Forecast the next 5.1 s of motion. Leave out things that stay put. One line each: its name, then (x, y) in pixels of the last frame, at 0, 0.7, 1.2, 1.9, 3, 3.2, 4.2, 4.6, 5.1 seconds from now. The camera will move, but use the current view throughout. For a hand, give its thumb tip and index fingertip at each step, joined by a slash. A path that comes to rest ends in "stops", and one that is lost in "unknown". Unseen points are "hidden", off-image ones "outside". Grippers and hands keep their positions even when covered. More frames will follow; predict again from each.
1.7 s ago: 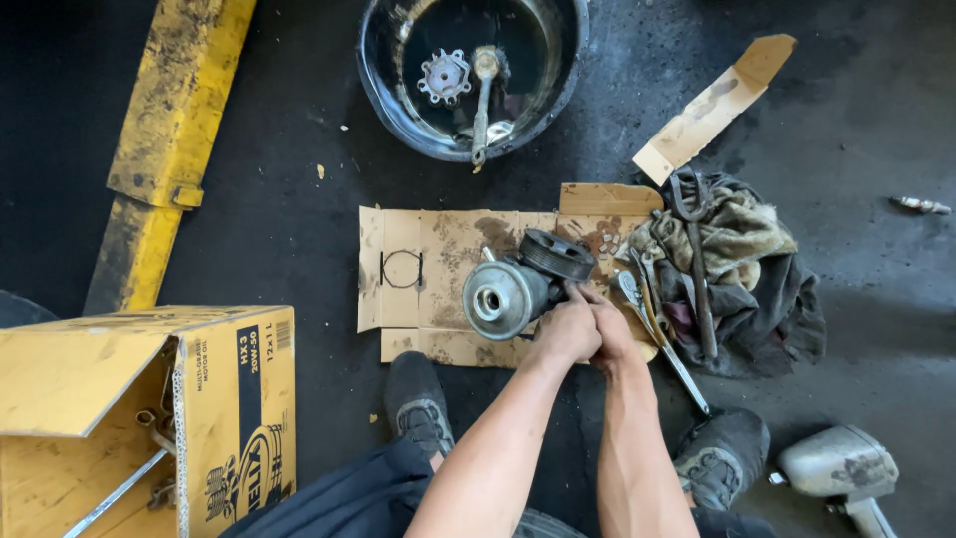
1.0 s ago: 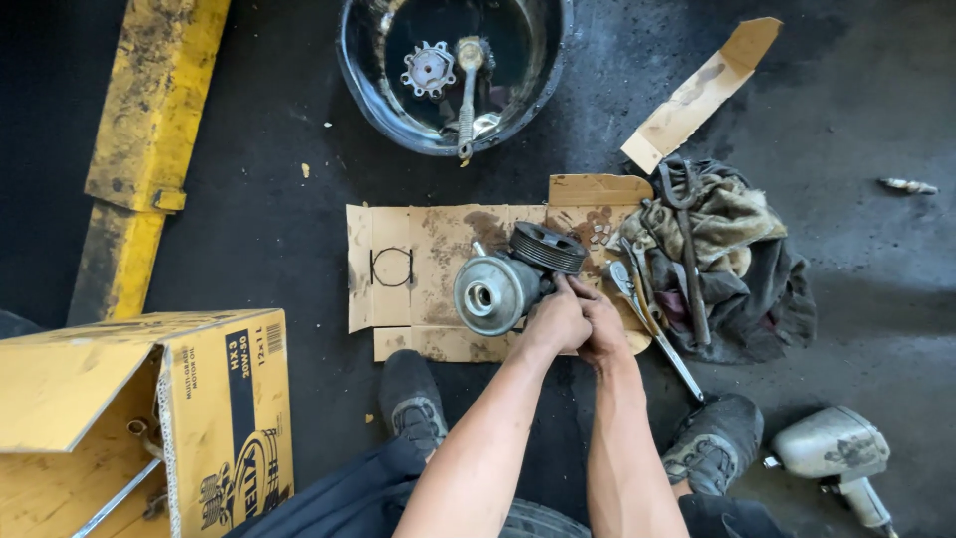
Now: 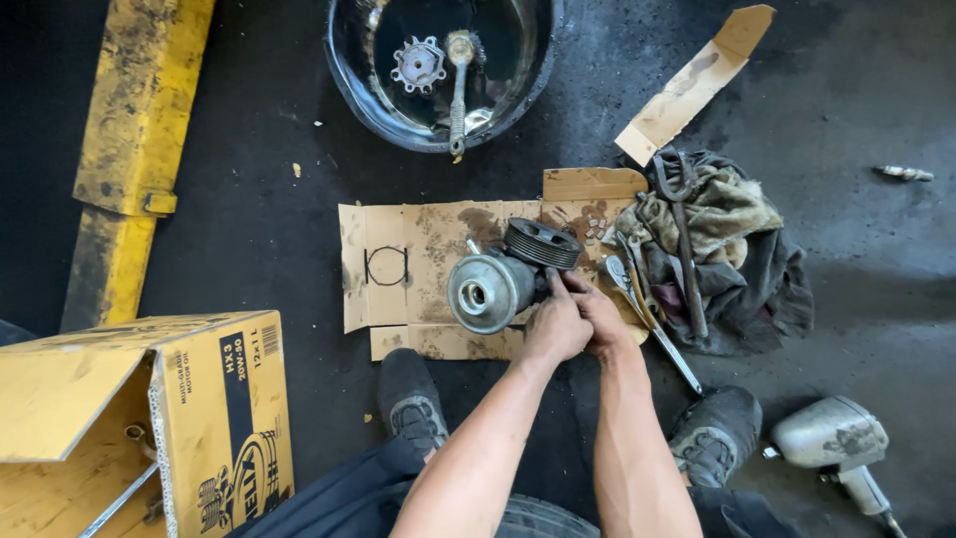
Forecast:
right hand: (562, 300)/(563, 271) (567, 298)/(568, 272) (564, 299)/(566, 272) (569, 301)/(566, 272) (563, 295)/(567, 270) (563, 298)/(565, 270) (575, 279)/(574, 270) (570, 276)/(570, 265) (560, 264)/(562, 269)

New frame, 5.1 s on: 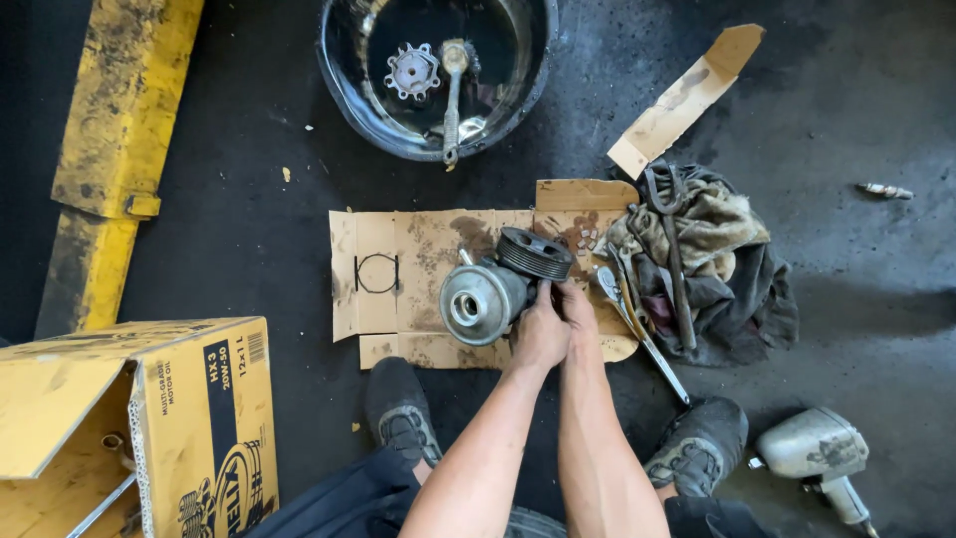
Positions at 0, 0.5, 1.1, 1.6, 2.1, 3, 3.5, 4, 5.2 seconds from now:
metal power steering pump with reservoir and black pulley: (505, 288) (508, 284) (513, 282) (503, 274) (510, 267) (510, 269) (509, 271) (512, 273) (571, 316)
left hand: (554, 321)/(549, 278) (531, 255)/(532, 243) (524, 333)/(477, 258) (515, 307)/(472, 232) (502, 266)/(458, 223) (487, 260)/(464, 226) (485, 259)/(463, 225) (491, 270)/(462, 235) (605, 372)/(564, 289)
right hand: (547, 270)/(548, 274) (611, 276)/(624, 275) (534, 269)/(541, 246) (589, 270)/(593, 258) (540, 266)/(543, 272) (527, 276)/(537, 288) (522, 280)/(533, 284) (530, 279)/(540, 285) (600, 314)/(584, 294)

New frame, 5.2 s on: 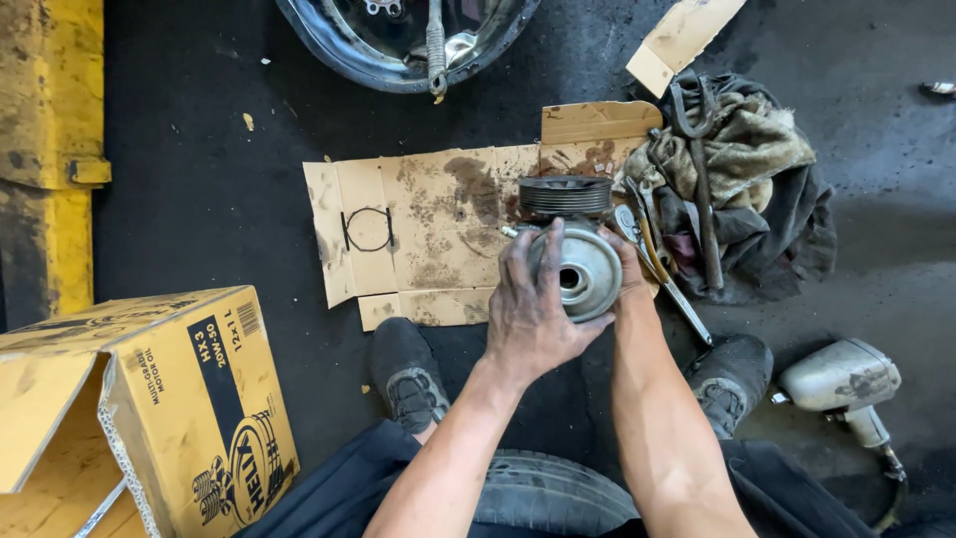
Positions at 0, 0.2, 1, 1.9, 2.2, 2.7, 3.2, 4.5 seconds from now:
metal power steering pump with reservoir and black pulley: (565, 250) (554, 245) (498, 206) (511, 206) (509, 209) (513, 205) (522, 216) (523, 198)
left hand: (604, 310)/(563, 223) (585, 296)/(562, 217) (449, 164)/(414, 173) (479, 163)/(429, 152) (475, 183)/(425, 158) (449, 174)/(398, 154) (458, 200)/(422, 125) (496, 146)/(433, 88)
right hand: (592, 243)/(575, 223) (591, 242)/(573, 221) (505, 244)/(525, 239) (520, 244)/(532, 245) (514, 250)/(525, 252) (513, 260)/(547, 229) (523, 289)/(548, 261) (561, 275)/(588, 218)

